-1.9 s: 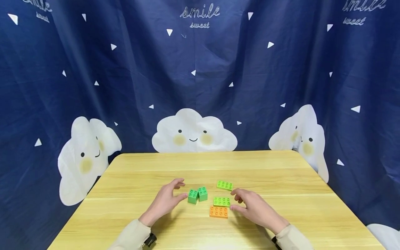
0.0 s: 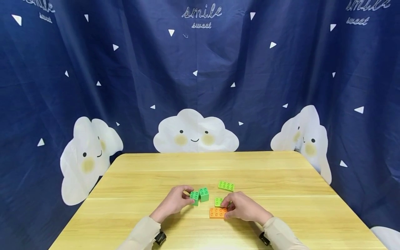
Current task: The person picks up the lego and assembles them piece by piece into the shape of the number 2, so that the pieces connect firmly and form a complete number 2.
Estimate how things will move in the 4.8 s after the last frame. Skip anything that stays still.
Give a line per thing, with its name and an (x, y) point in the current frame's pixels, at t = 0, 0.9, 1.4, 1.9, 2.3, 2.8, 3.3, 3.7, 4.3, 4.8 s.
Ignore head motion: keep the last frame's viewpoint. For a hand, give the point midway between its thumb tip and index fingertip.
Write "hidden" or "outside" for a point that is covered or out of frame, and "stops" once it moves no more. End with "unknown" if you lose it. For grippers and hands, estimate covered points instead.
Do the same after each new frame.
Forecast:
orange flat lego plate: (219, 213) (218, 215) (217, 217) (215, 217) (215, 218) (215, 218) (215, 219) stops
green square lego brick: (194, 198) (196, 205) (199, 207) (202, 209) (207, 210) (209, 212) stops
left hand: (193, 198) (195, 206) (198, 208) (202, 210) (206, 212) (208, 214) (210, 215) (209, 212) stops
right hand: (222, 215) (221, 219) (220, 219) (219, 219) (217, 219) (217, 220) (218, 219) (212, 211) (208, 214) (209, 215)

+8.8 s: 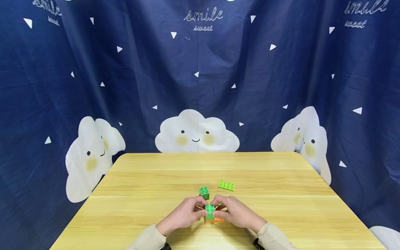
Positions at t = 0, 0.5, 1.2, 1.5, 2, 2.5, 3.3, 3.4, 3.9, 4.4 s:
right hand: (210, 214) (210, 214) (210, 214) (210, 214) (210, 214) (210, 215) (213, 207) (215, 205) (222, 197) (225, 202)

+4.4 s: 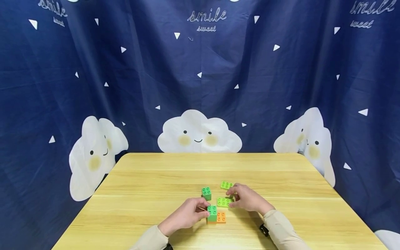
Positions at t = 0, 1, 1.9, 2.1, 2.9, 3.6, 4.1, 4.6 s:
lime flat lego plate: (226, 202) (226, 202) (226, 198) (225, 198) (218, 201) (216, 204) (217, 208) (216, 209)
left hand: (210, 214) (210, 214) (208, 205) (207, 199) (211, 200) (210, 207) (210, 211) (210, 212)
right hand: (227, 203) (228, 205) (228, 200) (226, 200) (220, 204) (219, 207) (218, 211) (215, 211)

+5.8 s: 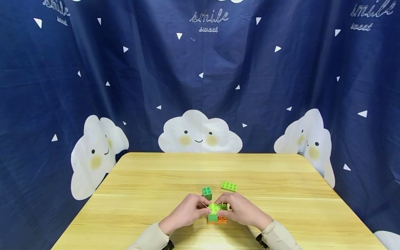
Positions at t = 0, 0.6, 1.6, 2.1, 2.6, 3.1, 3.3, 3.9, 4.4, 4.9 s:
right hand: (213, 212) (213, 211) (213, 212) (213, 212) (214, 212) (214, 211) (216, 204) (215, 189) (211, 190) (208, 194)

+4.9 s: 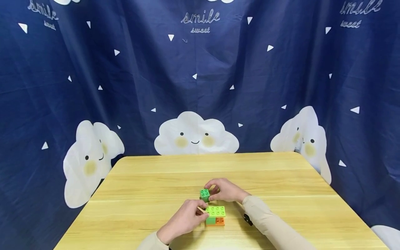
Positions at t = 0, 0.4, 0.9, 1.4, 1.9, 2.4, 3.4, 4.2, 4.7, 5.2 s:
green square lego brick: (205, 195) (207, 193) (215, 188) (222, 186) (226, 187) (227, 189) (222, 203) stops
right hand: (205, 195) (207, 193) (215, 187) (221, 186) (225, 187) (226, 189) (221, 205) (219, 203) stops

